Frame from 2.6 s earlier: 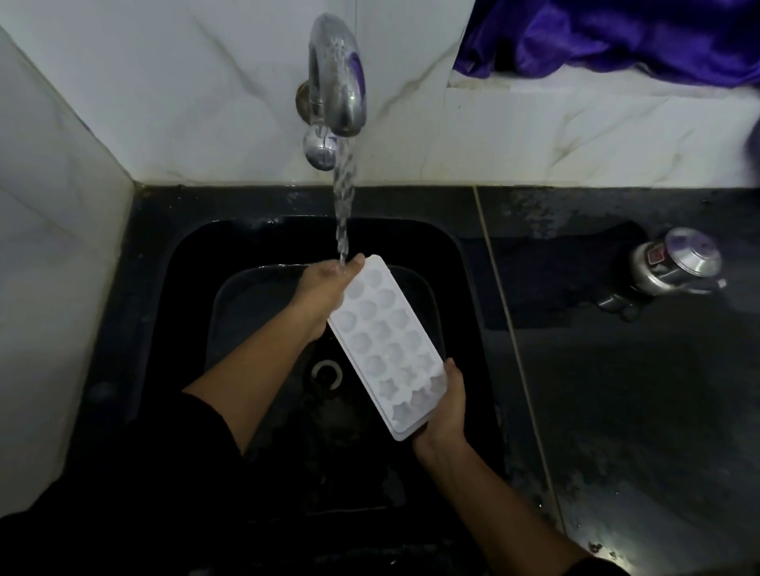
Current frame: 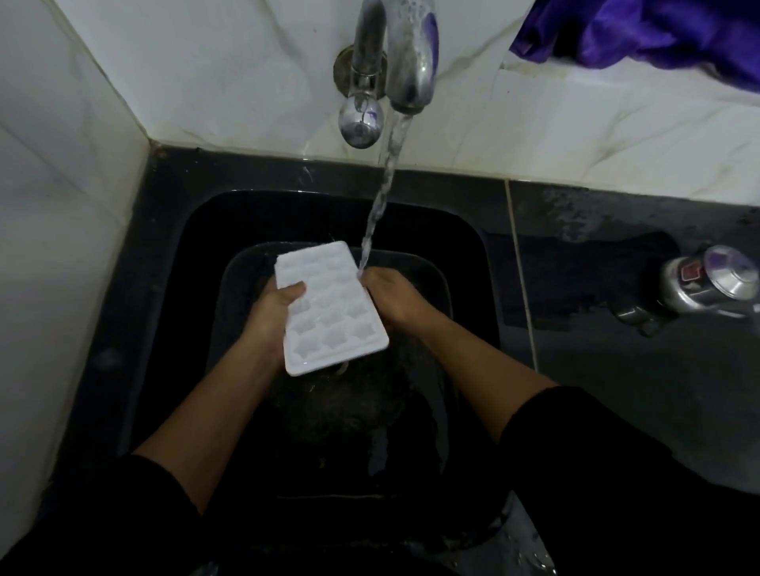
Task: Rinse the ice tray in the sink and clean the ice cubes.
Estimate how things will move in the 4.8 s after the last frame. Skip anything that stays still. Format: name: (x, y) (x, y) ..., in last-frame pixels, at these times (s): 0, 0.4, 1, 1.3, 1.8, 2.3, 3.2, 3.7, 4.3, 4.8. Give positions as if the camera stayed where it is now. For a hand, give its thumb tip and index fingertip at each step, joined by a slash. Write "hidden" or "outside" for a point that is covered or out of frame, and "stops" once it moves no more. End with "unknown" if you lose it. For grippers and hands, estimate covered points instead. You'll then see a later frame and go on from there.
white plastic ice tray: (329, 309) (321, 285) (342, 303) (330, 303) (362, 303) (390, 296) (386, 322) (383, 339) (375, 307) (359, 296)
right hand: (362, 275)/(360, 294) (357, 272)/(352, 289) (361, 256)/(359, 270) (361, 262)/(356, 278) (386, 295)/(373, 301) (406, 300)/(399, 299) (410, 298)/(400, 307) (396, 301)/(391, 314) (391, 233)/(398, 247) (366, 266)/(389, 248)

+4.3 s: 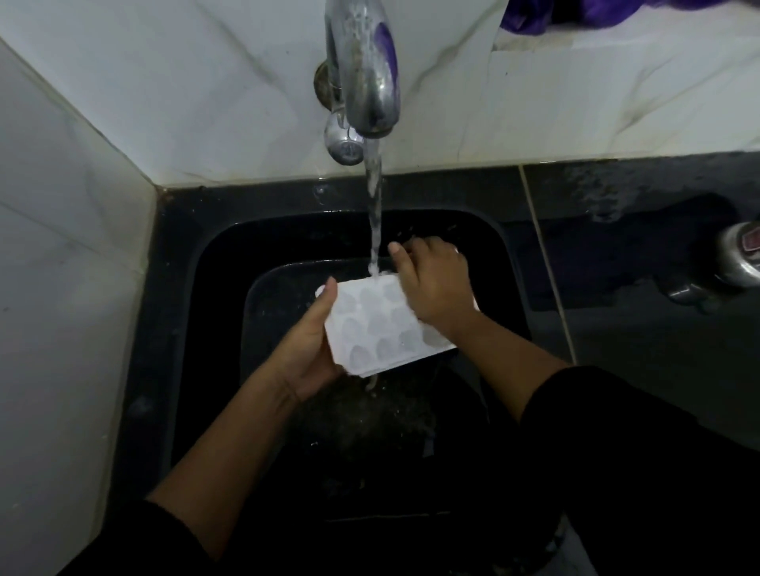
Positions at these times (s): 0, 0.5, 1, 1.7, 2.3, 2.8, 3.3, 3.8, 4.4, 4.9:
white plastic ice tray: (393, 323) (375, 312) (369, 311) (373, 303) (443, 286) (423, 269) (423, 280) (382, 270) (378, 291) (356, 284)
left hand: (329, 281)/(375, 297) (313, 297)/(362, 301) (315, 294)/(320, 300) (308, 297)/(359, 301) (339, 278)/(387, 273) (329, 255)/(369, 258) (331, 267)/(359, 261) (293, 270)/(326, 266) (285, 284)/(313, 273) (266, 283)/(298, 278)
right hand: (399, 244)/(411, 255) (379, 280)/(402, 257) (404, 273)/(397, 278) (333, 388)/(333, 324) (359, 360)/(366, 275) (357, 392)/(348, 301) (355, 342)/(364, 255) (352, 385)/(354, 287) (353, 332)/(373, 246) (360, 372)/(373, 277)

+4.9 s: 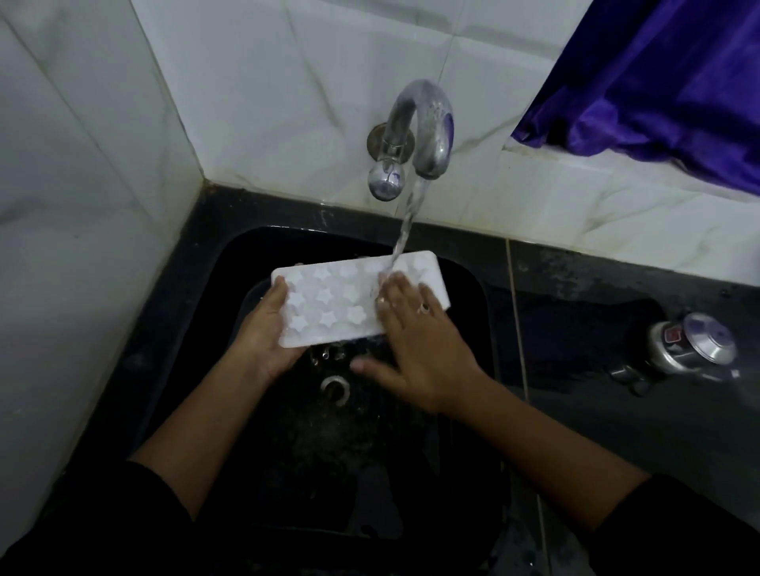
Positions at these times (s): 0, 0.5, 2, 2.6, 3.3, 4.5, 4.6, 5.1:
white plastic ice tray: (360, 298) (344, 299) (322, 326) (329, 317) (342, 321) (361, 347) (356, 343) (392, 325)
left hand: (285, 278)/(312, 282) (270, 280)/(297, 281) (242, 306)/(270, 310) (257, 301)/(279, 309) (266, 294)/(292, 297) (356, 306)/(356, 292) (345, 299)/(344, 289) (380, 305)/(388, 299)
right hand: (356, 364)/(380, 292) (364, 355)/(382, 286) (388, 266)/(385, 294) (405, 277)/(402, 302) (414, 306)/(407, 313) (388, 284)/(377, 298) (383, 297)/(370, 311) (408, 314)/(391, 333)

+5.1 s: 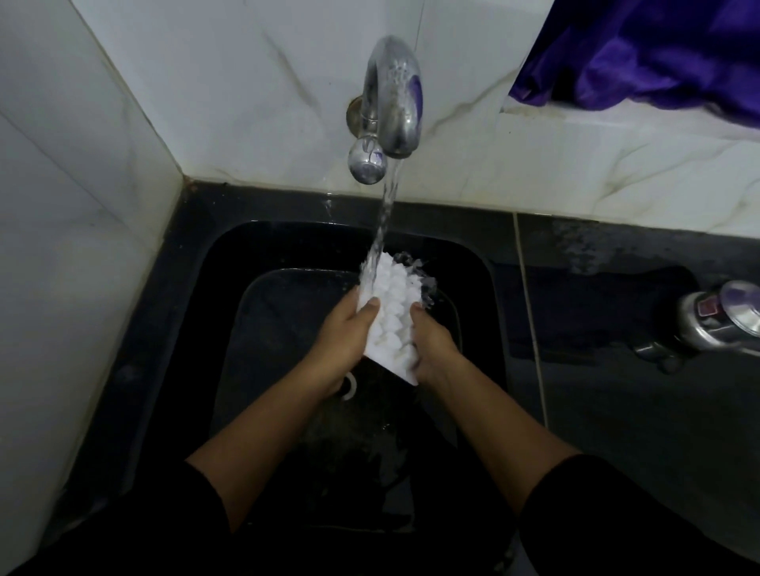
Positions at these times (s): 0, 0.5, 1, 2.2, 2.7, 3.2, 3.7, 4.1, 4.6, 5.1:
white plastic ice tray: (392, 316) (394, 319) (390, 337) (377, 332) (355, 313) (344, 312) (421, 291) (345, 282) (332, 303) (389, 296)
left hand: (375, 297)/(384, 289) (359, 299)/(365, 298) (355, 310)/(371, 317) (317, 288)/(349, 305) (297, 284)/(325, 274) (258, 279)/(302, 289) (320, 269)/(359, 284) (215, 223)/(271, 240) (216, 267)/(265, 284) (280, 287)/(338, 339)
right hand: (408, 302)/(394, 323) (413, 310)/(394, 321) (412, 315)/(401, 339) (419, 277)/(423, 301) (347, 295)/(369, 265) (410, 262)/(411, 270) (503, 259)/(494, 251) (415, 293)/(407, 285) (428, 296)/(417, 271) (456, 258)/(467, 264)

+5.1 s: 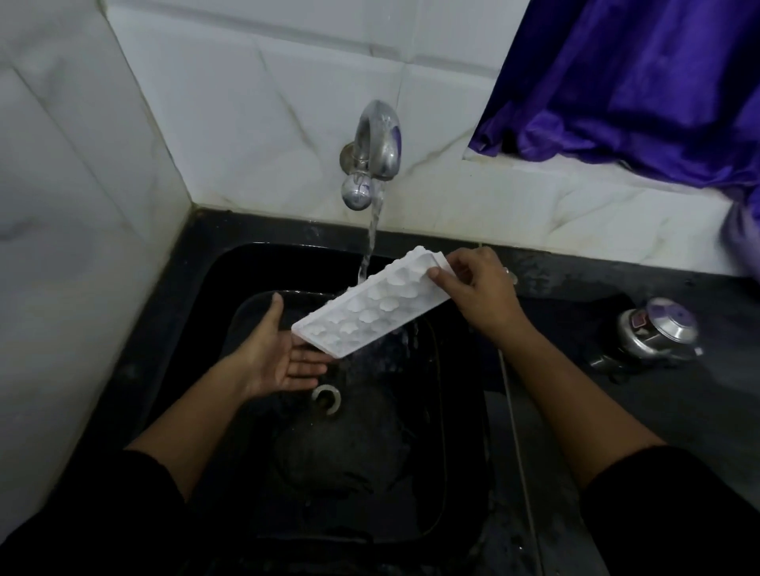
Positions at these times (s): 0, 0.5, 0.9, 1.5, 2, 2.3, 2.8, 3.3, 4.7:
white plastic ice tray: (374, 303) (325, 324) (387, 323) (323, 294) (360, 318) (394, 311) (325, 303) (315, 315) (318, 341)
left hand: (278, 296)/(327, 346) (252, 323)/(291, 352) (281, 280)/(322, 307) (204, 222)/(269, 249) (259, 307)/(307, 336) (305, 301)/(346, 332) (203, 238)/(261, 265) (199, 280)/(242, 295) (248, 332)/(256, 333)
right hand: (430, 271)/(439, 277) (358, 278)/(380, 287) (452, 322)/(455, 321) (389, 336)/(377, 330) (426, 292)/(412, 284) (451, 283)/(438, 274) (403, 338)/(387, 325) (403, 313)/(389, 306) (382, 206)/(368, 234)

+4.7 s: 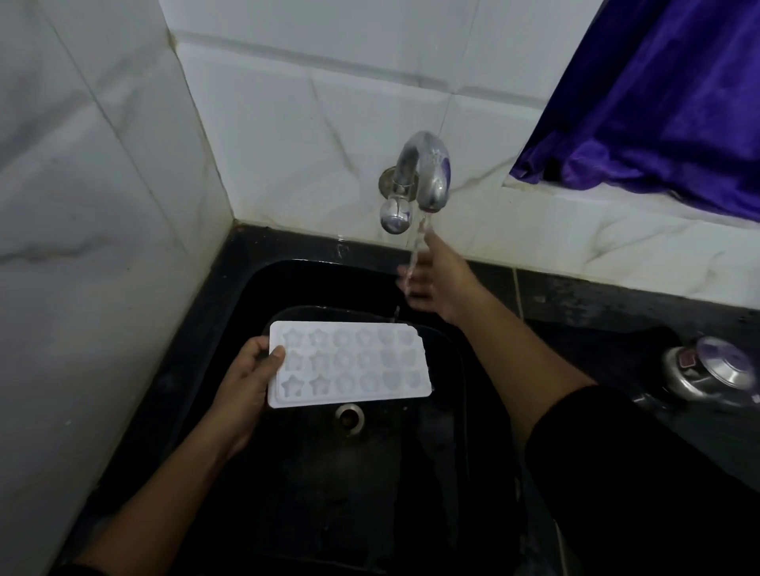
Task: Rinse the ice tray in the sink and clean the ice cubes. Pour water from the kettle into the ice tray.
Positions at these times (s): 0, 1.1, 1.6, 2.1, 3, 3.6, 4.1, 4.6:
white plastic ice tray: (348, 362) (389, 301) (378, 411) (393, 329) (381, 364) (381, 427) (411, 465) (692, 493)
left hand: (281, 349)/(289, 351) (264, 293)/(269, 256) (305, 392)/(309, 381) (290, 330)/(287, 297) (286, 360)/(271, 318) (317, 410)/(322, 402) (332, 417)/(340, 457) (641, 482)/(618, 502)
right hand: (418, 230)/(402, 257) (515, 294)/(519, 267) (448, 394)/(444, 389) (491, 349)/(490, 328) (484, 375)/(484, 350) (447, 410)/(441, 414) (485, 474)/(487, 458) (745, 467)/(724, 468)

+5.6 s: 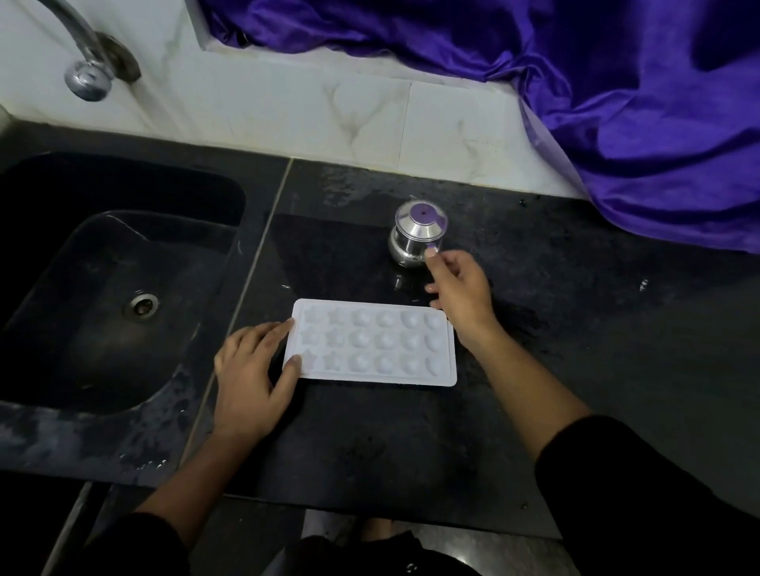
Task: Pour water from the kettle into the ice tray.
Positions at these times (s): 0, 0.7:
small steel kettle: (418, 234) (454, 256)
right hand: (429, 252)/(430, 264) (488, 266)/(494, 285)

